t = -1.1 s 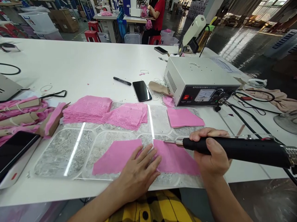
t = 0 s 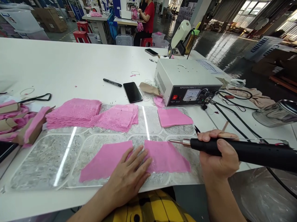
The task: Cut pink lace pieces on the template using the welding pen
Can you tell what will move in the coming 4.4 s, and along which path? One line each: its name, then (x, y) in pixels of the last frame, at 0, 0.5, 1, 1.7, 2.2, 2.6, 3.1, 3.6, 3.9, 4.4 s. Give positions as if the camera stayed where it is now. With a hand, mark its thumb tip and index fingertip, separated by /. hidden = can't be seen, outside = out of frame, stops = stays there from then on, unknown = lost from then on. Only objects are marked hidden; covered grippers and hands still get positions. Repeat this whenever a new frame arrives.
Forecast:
black welding pen: (241, 152) (243, 152) (257, 162) (280, 177) (292, 184) outside outside (294, 197) (289, 195) (290, 194)
left hand: (148, 171)/(153, 160) (148, 170)/(154, 160) (147, 171)/(154, 161) (147, 172)/(155, 163) (148, 172)/(156, 163) (146, 172)/(155, 163) (145, 172)/(154, 163) (167, 190)/(175, 181) (167, 192)/(176, 181) (169, 192)/(176, 181)
right hand: (217, 141)/(219, 140) (217, 141)/(220, 141) (230, 151)/(232, 149) (247, 162)/(249, 159) (256, 166)/(256, 163) (267, 177)/(268, 174) (267, 177)/(267, 174) (267, 182)/(269, 179) (264, 180)/(265, 175) (267, 181)/(269, 176)

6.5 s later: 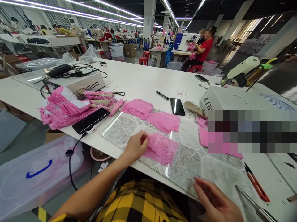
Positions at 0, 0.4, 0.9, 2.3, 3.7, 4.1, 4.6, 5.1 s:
pink lace piece: (161, 148) (156, 147) (153, 147) (146, 128) (160, 120) (163, 120) stops
left hand: (147, 139)/(148, 141) (141, 142)/(142, 141) (136, 145)/(138, 146) (133, 117)/(131, 121) (148, 117)/(147, 117) (151, 124)/(151, 123) (153, 125)/(154, 121) (157, 126)/(155, 120)
right hand: (189, 182)/(189, 177) (172, 163)/(169, 161) (168, 164)/(165, 160) (160, 124)/(164, 130) (169, 127)/(167, 130) (170, 126)/(170, 130) (165, 131)/(164, 132) (168, 125)/(168, 129)

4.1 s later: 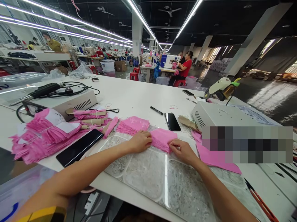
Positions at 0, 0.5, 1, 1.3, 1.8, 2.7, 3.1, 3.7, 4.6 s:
pink lace piece: (162, 139) (163, 138) (163, 139) (164, 139) (162, 141) (163, 168) (163, 168) (164, 163) (163, 162)
left hand: (150, 144)/(150, 142) (152, 145)/(153, 140) (157, 145)/(155, 139) (157, 141)/(156, 137) (148, 138)/(149, 135) (153, 175)/(156, 166) (148, 164)/(148, 166) (156, 156)/(152, 159) (146, 169)/(147, 172)
right hand: (171, 145)/(170, 150) (166, 152)/(165, 153) (169, 145)/(169, 150) (174, 146)/(175, 150) (180, 147)/(181, 151) (172, 164)/(166, 164) (174, 162)/(168, 159) (174, 162)/(169, 158) (174, 165)/(173, 169)

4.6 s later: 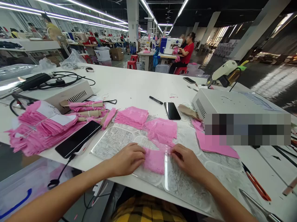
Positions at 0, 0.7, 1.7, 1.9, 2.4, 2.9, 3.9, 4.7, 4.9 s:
pink lace piece: (162, 150) (176, 155) (190, 150) (197, 162) (195, 163) (201, 164) (201, 164) (204, 166) (202, 169)
pink lace piece: (154, 162) (151, 163) (140, 152) (140, 152) (149, 161) (150, 162) (157, 160) (186, 168) (186, 168)
left hand: (144, 158)/(146, 160) (151, 152)/(156, 151) (176, 173)/(179, 157) (180, 175)/(185, 165) (141, 151)/(141, 149) (138, 153)/(137, 155) (144, 157)/(149, 152) (187, 179)/(194, 175) (186, 179)/(192, 178)
right hand: (173, 152)/(172, 157) (186, 160)/(183, 161) (217, 155)/(213, 157) (223, 171)/(221, 169) (204, 177)/(199, 173) (164, 154)/(162, 156) (179, 167)/(178, 171) (231, 180)/(224, 173) (228, 180)/(221, 178)

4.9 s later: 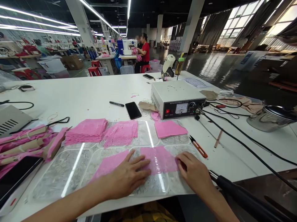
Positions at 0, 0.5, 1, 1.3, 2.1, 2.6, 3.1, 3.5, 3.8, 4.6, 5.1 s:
plain pink fabric piece: hidden (175, 128) (173, 131) (174, 131) (155, 158) (155, 159) (157, 158) (158, 158) (162, 158) (153, 161) (133, 167)
plain pink fabric piece: hidden hidden hidden hidden hidden hidden hidden hidden hidden (144, 149) (122, 167)
left hand: (145, 178)/(152, 173) (163, 134)/(161, 129) (163, 132)/(162, 129) (163, 131)/(162, 128) (147, 164)/(146, 169) (145, 166)/(143, 172) (147, 168)/(144, 173) (153, 165)/(152, 170) (174, 170)/(170, 160) (138, 147)/(138, 152) (106, 166)/(103, 172)
right hand: (179, 159)/(175, 160) (177, 146)/(174, 148) (178, 149)/(175, 147) (177, 143)/(174, 137) (177, 165)/(173, 165) (188, 165)/(184, 165) (180, 159)/(180, 162) (181, 155)/(183, 159) (178, 153)/(180, 158) (177, 161)/(176, 161) (157, 161)/(156, 160)

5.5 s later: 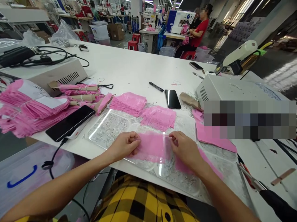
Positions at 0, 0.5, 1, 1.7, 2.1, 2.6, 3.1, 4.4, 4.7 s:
plain pink fabric piece: (197, 163) (197, 163) (197, 163) (207, 159) (210, 160) (207, 159) (206, 159) (205, 159) (202, 159)
plain pink fabric piece: (152, 145) (150, 147) (145, 148) (141, 138) stops
left hand: (143, 142)/(139, 145) (136, 140)/(135, 143) (126, 143)/(125, 146) (182, 171)/(195, 164) (182, 169)/(196, 164) (182, 170)/(196, 164) (187, 170)/(197, 164) (188, 170)/(202, 160) (188, 171)/(200, 161)
right hand: (171, 139)/(169, 140) (168, 151)/(167, 155) (179, 154)/(176, 155) (224, 171)/(221, 171) (227, 170)/(224, 171) (228, 168)/(225, 174) (226, 172)/(224, 170) (243, 199)/(237, 191) unknown

